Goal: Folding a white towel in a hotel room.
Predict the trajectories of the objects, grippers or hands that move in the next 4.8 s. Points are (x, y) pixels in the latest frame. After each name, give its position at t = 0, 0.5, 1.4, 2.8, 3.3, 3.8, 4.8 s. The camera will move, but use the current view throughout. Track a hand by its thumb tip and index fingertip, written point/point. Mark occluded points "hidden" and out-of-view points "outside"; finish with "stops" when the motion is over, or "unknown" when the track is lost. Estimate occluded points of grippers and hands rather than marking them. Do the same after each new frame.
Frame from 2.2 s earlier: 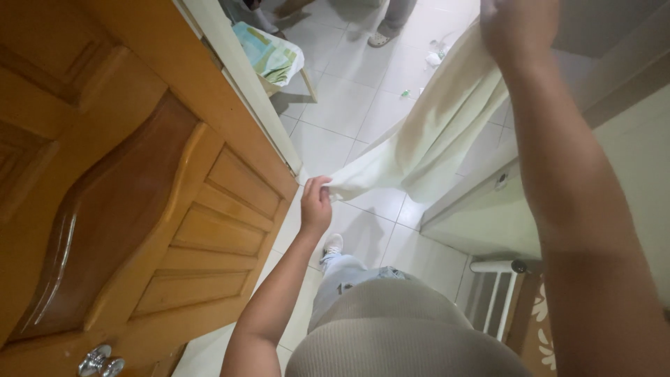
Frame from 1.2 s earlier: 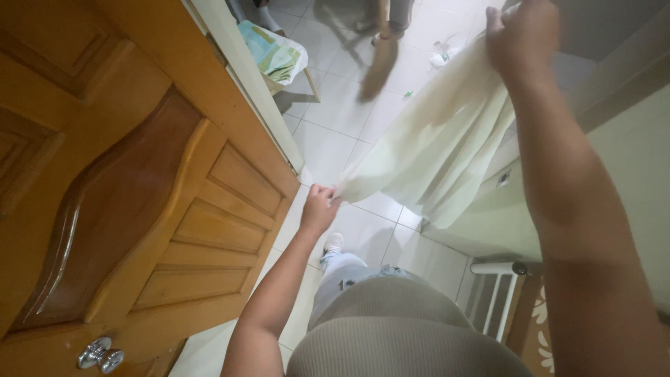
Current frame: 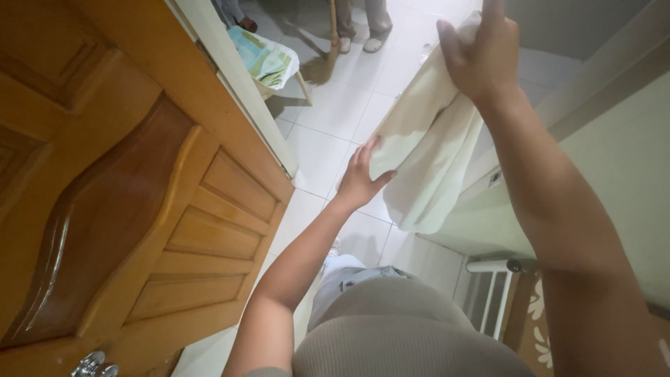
white towel: (431, 136) (425, 145) (419, 147) (419, 153) (435, 139) (436, 158) (445, 156)
left hand: (394, 175)/(376, 137) (397, 169)/(379, 133) (400, 168)/(380, 128) (398, 167)/(382, 130) (385, 157)/(378, 152) (402, 182)/(391, 171) (399, 177)/(393, 165)
right hand: (449, 26)/outside (442, 30)/(471, 4) (429, 52)/(462, 12) (428, 67)/(483, 14) (471, 9)/(476, 8) (482, 56)/(526, 9) (497, 48)/(519, 25)

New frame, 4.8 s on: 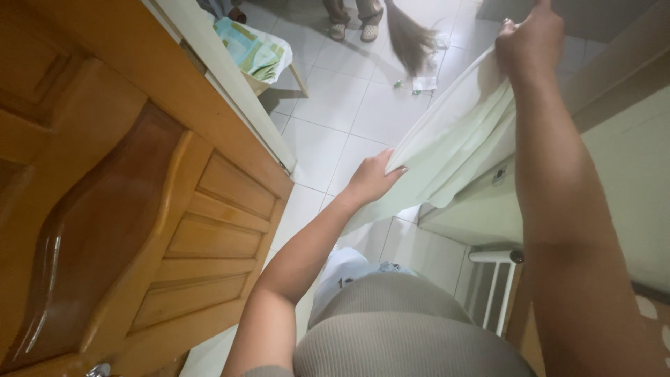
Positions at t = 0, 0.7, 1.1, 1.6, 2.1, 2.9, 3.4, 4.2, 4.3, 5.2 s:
white towel: (452, 147) (450, 143) (450, 142) (422, 162) (370, 214) (254, 342) (316, 302) (343, 282) (343, 280) (354, 271)
left hand: (404, 170)/(398, 157) (403, 168)/(399, 154) (400, 168)/(395, 156) (363, 142)/(354, 133) (211, 236)/(196, 240) (295, 319)/(284, 306) (299, 306)/(297, 295) (335, 288)/(336, 279) (337, 287)/(338, 279) (353, 283)/(349, 273)
right hand: (510, 26)/outside (505, 28)/outside (504, 28)/outside (461, 69)/(500, 28) (333, 185)/(331, 163) (257, 328)/(246, 316) (467, 117)/(468, 95) (419, 145)/(428, 145) (417, 140)/(422, 140) (390, 203)/(372, 166)

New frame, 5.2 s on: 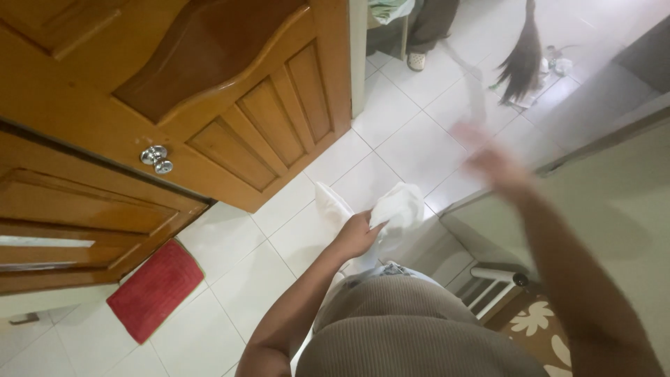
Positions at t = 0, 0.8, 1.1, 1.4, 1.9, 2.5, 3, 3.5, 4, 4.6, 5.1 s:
white towel: (389, 215) (383, 217) (385, 218) (390, 224) (391, 225) (390, 228) (392, 223) (394, 235) (393, 235) (391, 234) (382, 231)
left hand: (386, 224)/(382, 216) (388, 228)/(388, 223) (384, 232)/(385, 224) (382, 235)/(382, 228) (384, 234)/(384, 229) (384, 236)/(383, 230) (384, 231)/(388, 209) (395, 242)/(392, 221) (392, 242)/(391, 221) stops
right hand: (468, 164)/(467, 125) (392, 225)/(394, 212) (401, 220)/(401, 204) (640, 61)/(633, 50) (669, 54)/outside (436, 207)/(437, 172) (422, 225)/(423, 200) (584, 97)/(627, 86) (595, 86)/(630, 75) (565, 101)/(624, 79) (393, 245)/(389, 221)

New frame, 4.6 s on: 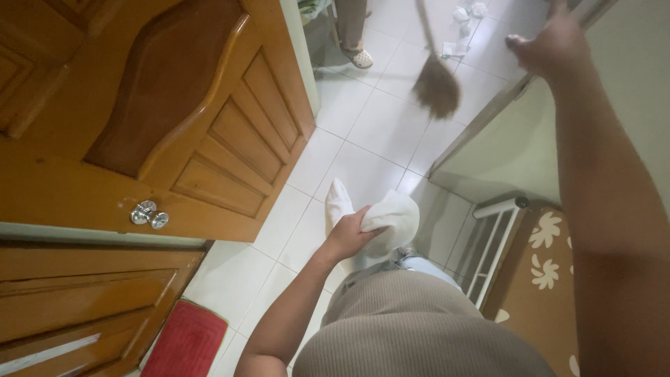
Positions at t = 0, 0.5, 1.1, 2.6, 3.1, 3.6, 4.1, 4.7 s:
white towel: (387, 222) (378, 221) (383, 223) (454, 95) (326, 166) (432, 158) (447, 160) (384, 209)
left hand: (387, 229)/(382, 210) (385, 229)/(384, 213) (372, 243)/(371, 227) (335, 95)/(336, 85) (407, 123)/(413, 114) (309, 197)/(309, 188) (340, 177)/(342, 173) (393, 196)/(401, 206)
right hand: (508, 44)/(556, 5) (393, 231)/(382, 210) (399, 212)/(391, 203) unknown

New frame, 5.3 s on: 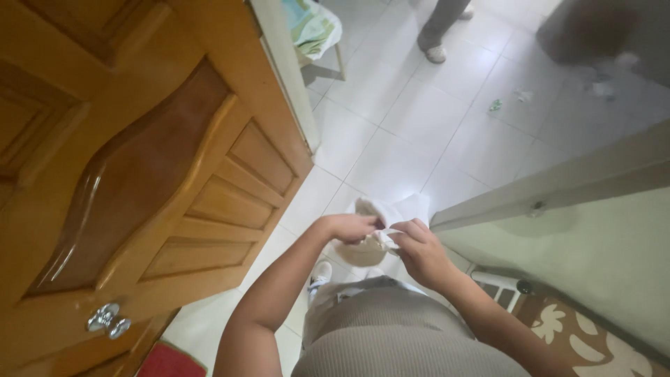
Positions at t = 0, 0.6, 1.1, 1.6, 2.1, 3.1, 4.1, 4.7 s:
white towel: (377, 239) (491, 150) (457, 187) (436, 185) (441, 240) (353, 246) (369, 110) (341, 40)
left hand: (378, 231)/(382, 226) (456, 194)/(461, 166) (418, 178)/(430, 179) (389, 178)/(375, 158) (362, 201)/(350, 193) (306, 242)/(313, 242) (322, 118)/(326, 127) (296, 56)/(300, 72)
right hand: (402, 247)/(393, 236) (577, 39)/(567, 29) (552, 88)/(531, 97) (549, 156)/(537, 167) (557, 235)/(542, 236) (407, 247)/(409, 253) (416, 88)/(419, 100) (386, 9)/(386, 14)

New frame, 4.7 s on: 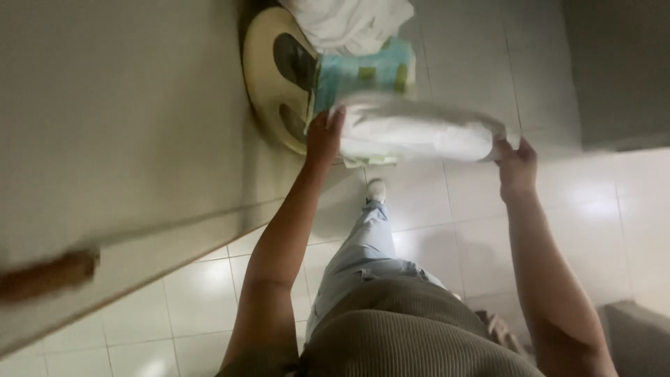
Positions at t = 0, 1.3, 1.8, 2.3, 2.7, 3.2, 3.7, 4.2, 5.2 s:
white towel: (417, 131) (401, 118) (404, 115) (320, 113) (336, 103) (301, 150) (253, 201) (221, 225) (183, 295)
left hand: (345, 114)/(340, 128) (382, 154)/(365, 157) (376, 138)/(377, 150) (365, 90)/(349, 92) (350, 91)/(312, 102) (320, 180)/(314, 185) (276, 222)/(266, 233) (258, 243)/(259, 246) (198, 294)/(223, 299)
right hand: (502, 141)/(502, 138) (465, 127)/(476, 97) (452, 101)/(438, 81) (369, 99)/(344, 90) (347, 97)/(328, 110) (292, 118)/(287, 142) (239, 167)/(231, 172) (185, 201)/(189, 210) (149, 291)/(155, 276)

